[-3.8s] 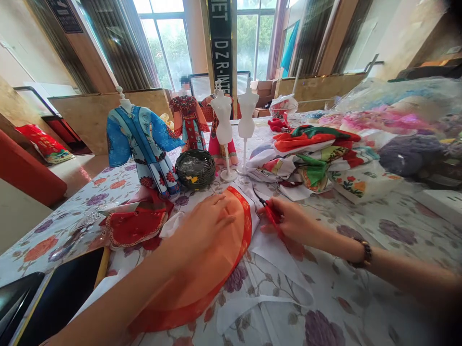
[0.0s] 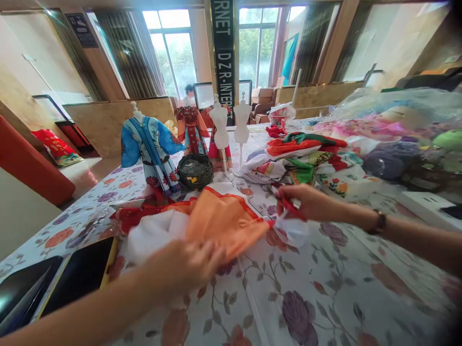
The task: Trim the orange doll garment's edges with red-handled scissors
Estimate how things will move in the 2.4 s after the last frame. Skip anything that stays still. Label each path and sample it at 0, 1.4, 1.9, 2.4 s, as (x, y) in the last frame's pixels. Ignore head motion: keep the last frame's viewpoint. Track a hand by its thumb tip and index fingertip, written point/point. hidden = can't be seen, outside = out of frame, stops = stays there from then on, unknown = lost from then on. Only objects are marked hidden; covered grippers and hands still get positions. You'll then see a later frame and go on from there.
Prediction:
orange doll garment with red trim: (213, 226) (217, 257) (210, 239) (210, 239)
red-handled scissors: hidden (254, 201) (256, 219) (277, 199)
left hand: (212, 248)/(217, 249) (228, 208)/(218, 191) (244, 223)/(239, 206) (240, 216)/(235, 202)

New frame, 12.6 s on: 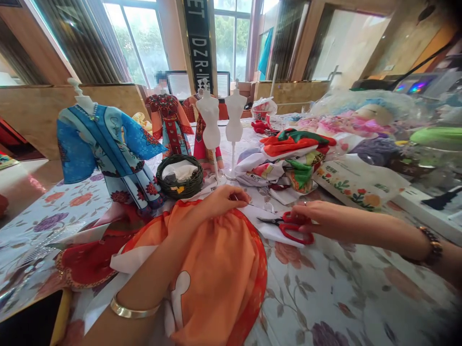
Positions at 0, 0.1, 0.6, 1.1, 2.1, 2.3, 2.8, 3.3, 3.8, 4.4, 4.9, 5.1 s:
orange doll garment with red trim: (209, 269) (210, 269) (212, 267) (214, 260) (219, 245) (220, 247) (220, 250) (219, 250) (219, 250) (222, 233) stops
red-handled scissors: (289, 226) (288, 225) (293, 201) (316, 206) (303, 234) (300, 232) (298, 232) (299, 227) (299, 229) (295, 232) stops
left hand: (248, 204)/(248, 205) (250, 202)/(249, 204) (246, 202)/(254, 207) (260, 224)/(263, 219) (270, 204)/(266, 204) (272, 203)/(269, 205) (281, 205)/(278, 207) (270, 184)/(269, 197) (244, 203)/(245, 196) (252, 176)/(260, 176) (268, 200)/(266, 193) (270, 209)/(267, 198)
right hand: (299, 227)/(296, 227) (296, 231)/(297, 229) (294, 207)/(290, 212) (305, 220)/(302, 220) (295, 238)/(312, 238) (291, 238)/(308, 239) (287, 233)/(299, 238) (301, 229)/(297, 242) (300, 228)/(308, 247) (301, 236)/(290, 243) (301, 241)/(287, 248) (301, 236)/(287, 247)

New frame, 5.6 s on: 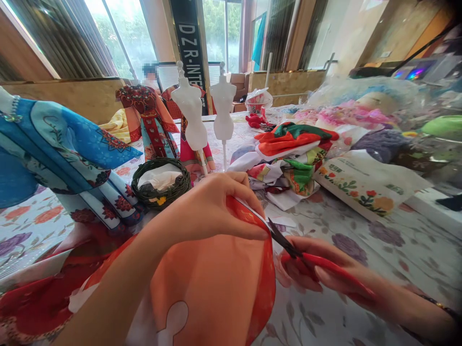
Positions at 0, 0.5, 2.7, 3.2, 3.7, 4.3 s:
red-handled scissors: (305, 260) (305, 261) hidden (311, 267) stops
left hand: (269, 236)/(267, 224) (273, 238)/(262, 227) (281, 240)/(270, 226) (280, 240)/(271, 227) (283, 244)/(272, 230) (281, 244)/(271, 232)
right hand: (317, 272)/(287, 268) (317, 272)/(296, 274) unknown

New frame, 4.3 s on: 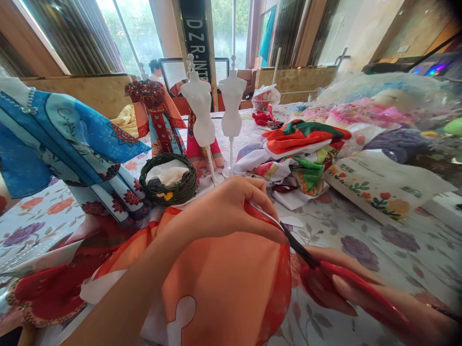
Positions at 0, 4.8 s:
left hand: (292, 243)/(280, 231) (293, 255)/(284, 244)

